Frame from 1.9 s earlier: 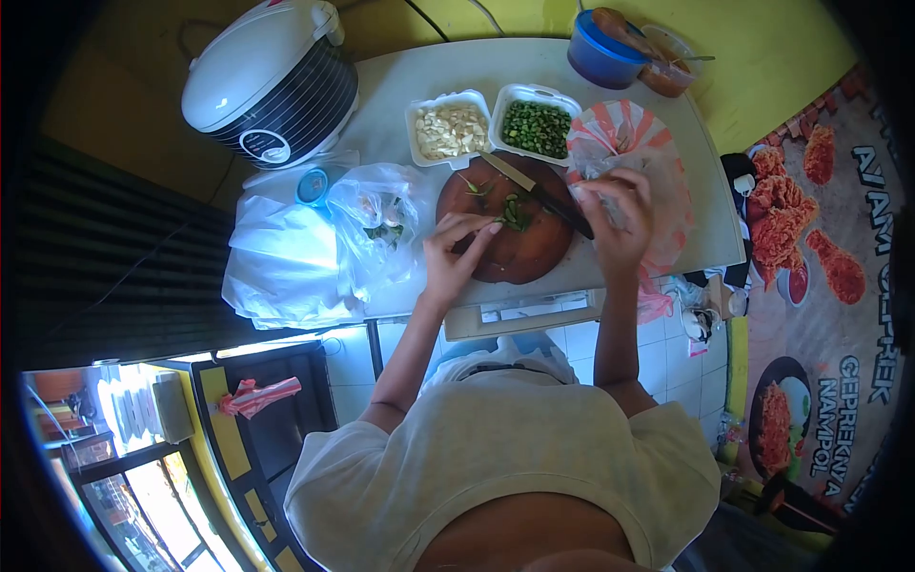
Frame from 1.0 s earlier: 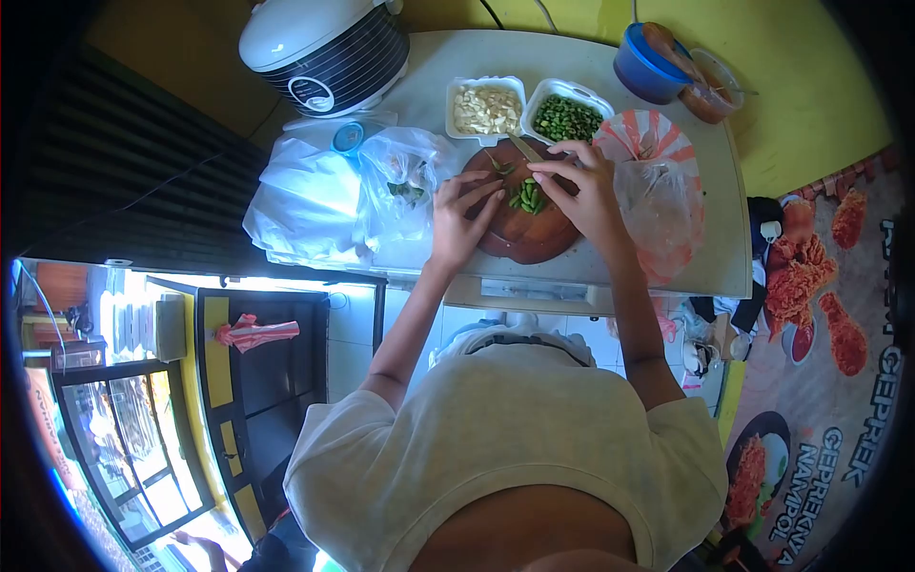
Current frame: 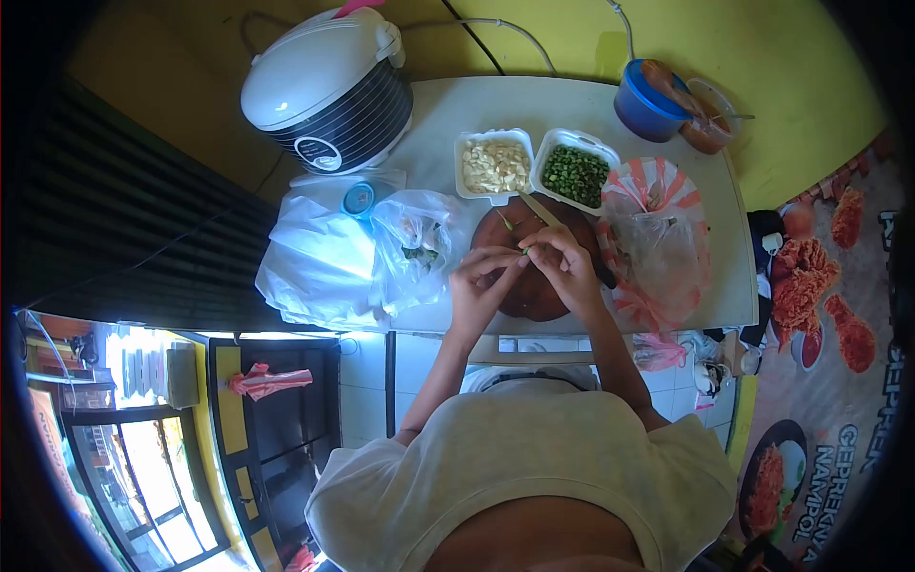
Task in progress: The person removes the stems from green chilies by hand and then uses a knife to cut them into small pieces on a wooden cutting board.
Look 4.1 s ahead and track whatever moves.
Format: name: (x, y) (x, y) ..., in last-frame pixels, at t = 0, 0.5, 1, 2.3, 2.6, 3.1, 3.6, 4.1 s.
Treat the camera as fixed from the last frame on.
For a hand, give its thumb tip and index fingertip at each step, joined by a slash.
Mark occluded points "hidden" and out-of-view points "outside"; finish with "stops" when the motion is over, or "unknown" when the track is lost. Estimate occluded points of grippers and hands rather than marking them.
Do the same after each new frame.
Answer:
small green chili: (523, 253) (542, 275) (588, 299) hidden hidden hidden hidden hidden
small green chili: (508, 223) (508, 223) (508, 223) hidden hidden (499, 222) (517, 268) (576, 291)
left hand: (520, 266)/(520, 257) (535, 286)/(535, 275) (578, 303)/(585, 293) (503, 258)/(499, 244) (501, 258)/(498, 244) (497, 259)/(494, 245) (512, 280)/(512, 272) (563, 299)/(563, 285)
right hand: (528, 252)/(522, 246) (547, 277)/(548, 271) (628, 274)/(629, 266) (505, 226)/(507, 218) (507, 225)/(506, 218) (502, 226)/(501, 218) (518, 271)/(514, 268) (580, 298)/(583, 287)

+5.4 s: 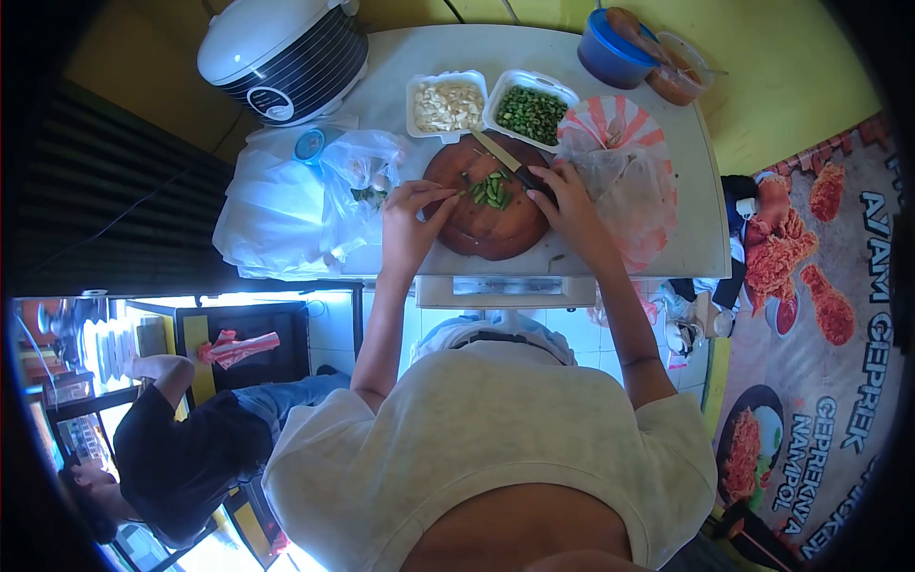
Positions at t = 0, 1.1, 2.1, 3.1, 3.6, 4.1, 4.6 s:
black-handled kitchen knife: (520, 172) (491, 150) (531, 245) (526, 225) (523, 205) (575, 200) (568, 198)
small green chili: hidden (480, 174) (504, 209) stops
left hand: (449, 201)/(445, 189) (483, 192)/(476, 171) (496, 221)/(492, 213) stops
right hand: (532, 195)/(532, 170) (506, 170)/(503, 147) (539, 270)/(534, 240) (532, 249)/(525, 222) (529, 233)/(529, 199) (561, 236)/(569, 219) (553, 231)/(560, 224)

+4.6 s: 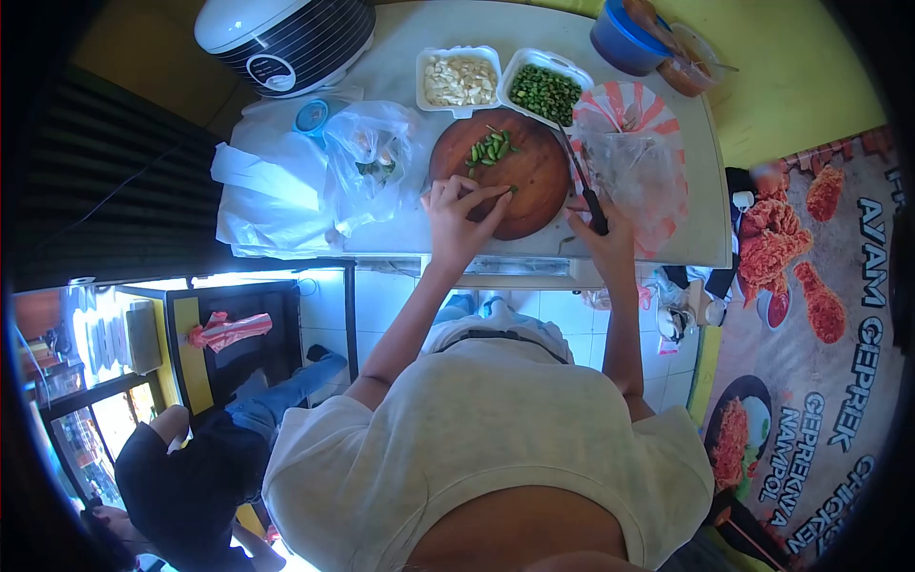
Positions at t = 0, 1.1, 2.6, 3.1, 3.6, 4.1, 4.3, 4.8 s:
black-handled kitchen knife: (583, 180) (547, 230) (544, 178) (550, 175) (536, 215) (534, 221) (536, 218) (528, 198)
left hand: (505, 201)/(502, 190) (503, 201)/(498, 193) (504, 196)/(501, 185) (479, 188)/(466, 171) (495, 205)/(493, 193) stops
right hand: (567, 213)/(573, 206) (557, 253)/(547, 223) (555, 197)/(540, 172) (569, 206)/(556, 179) (551, 241)/(540, 212) (549, 248)/(540, 220) (550, 243)/(539, 217) (544, 220)/(531, 196)

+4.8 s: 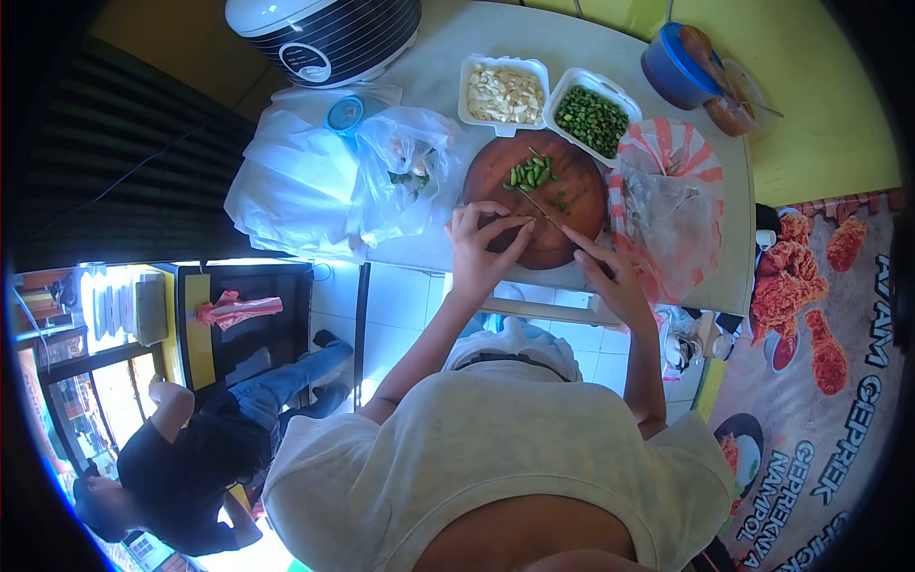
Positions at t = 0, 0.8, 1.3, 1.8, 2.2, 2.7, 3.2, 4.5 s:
black-handled kitchen knife: (563, 232) (574, 206) (573, 184) (587, 199) (580, 227) (557, 272) (553, 270) (553, 263)
small green chili: hidden hidden hidden (550, 171) (537, 183) (528, 223) (527, 224) (527, 234)
left hand: (526, 233)/(523, 222) (548, 220)/(543, 208) (539, 193)/(535, 179) (546, 184)/(542, 170) (528, 198)/(525, 184) (519, 238)/(523, 223) (521, 236)/(519, 224) (515, 241)/(513, 231)
right hand: (577, 257)/(566, 230) (559, 251)/(573, 217) (560, 215)/(573, 201) (570, 228)/(578, 213) (586, 251)/(585, 225) (565, 297)/(562, 260) (555, 300)/(557, 260) (557, 290)/(552, 256)

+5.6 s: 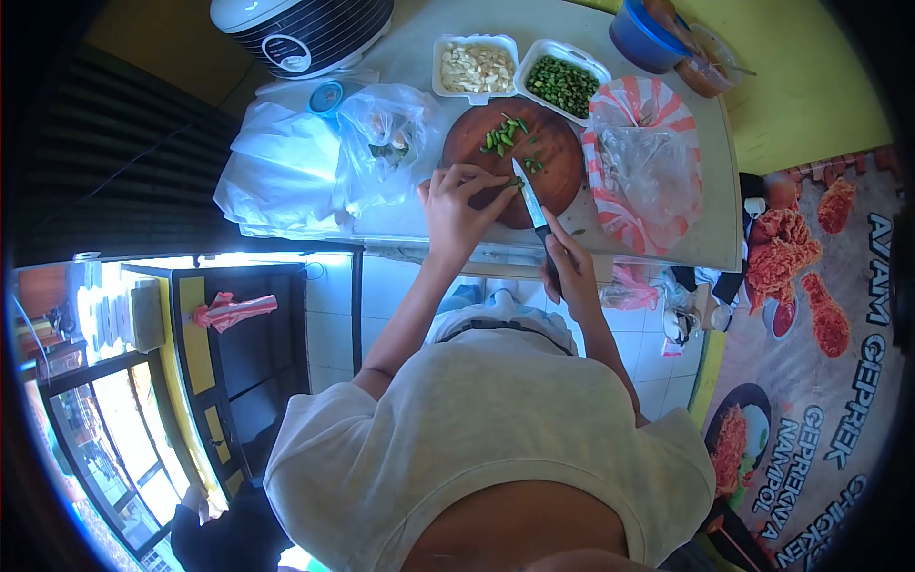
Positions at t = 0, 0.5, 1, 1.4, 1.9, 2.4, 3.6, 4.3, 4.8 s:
black-handled kitchen knife: (540, 226) (543, 225) (553, 219) (678, 171) (629, 187) (552, 217) (533, 204) stops
left hand: (509, 195)/(501, 183) (515, 185)/(506, 171) (510, 180)/(504, 167) (523, 186)/(518, 172) (512, 187)/(508, 173) (507, 194)/(503, 180) (501, 192)/(497, 183) (498, 197)/(494, 187) (493, 198)/(491, 188)
right hand: (549, 238)/(543, 211) (558, 236)/(546, 211) (570, 230)/(556, 205) (681, 191)/(678, 163) (631, 208)/(632, 177) (558, 243)/(553, 212) (542, 230)/(534, 204) (549, 225)/(537, 202) (545, 220)/(532, 193)

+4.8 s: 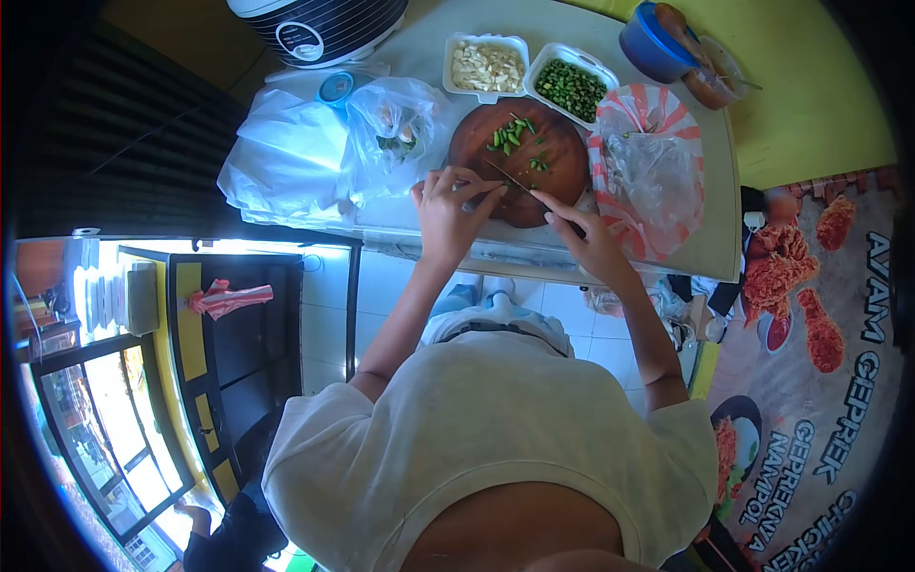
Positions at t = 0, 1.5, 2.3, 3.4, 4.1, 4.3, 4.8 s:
black-handled kitchen knife: (540, 199) (547, 209) (536, 203) (533, 203) (578, 176) (595, 203) (601, 217)
left hand: (498, 195)/(496, 185) (495, 189)/(490, 181) (493, 186)/(487, 180) (493, 187)/(489, 178) (520, 173)/(519, 162) (503, 170)/(502, 154) (520, 169)/(522, 157)
right hand: (549, 219)/(537, 192) (560, 233)/(548, 206) (544, 223)/(534, 199) (540, 225)/(530, 194) (586, 200)/(579, 169) (601, 222)/(593, 194) (615, 235)/(606, 215)

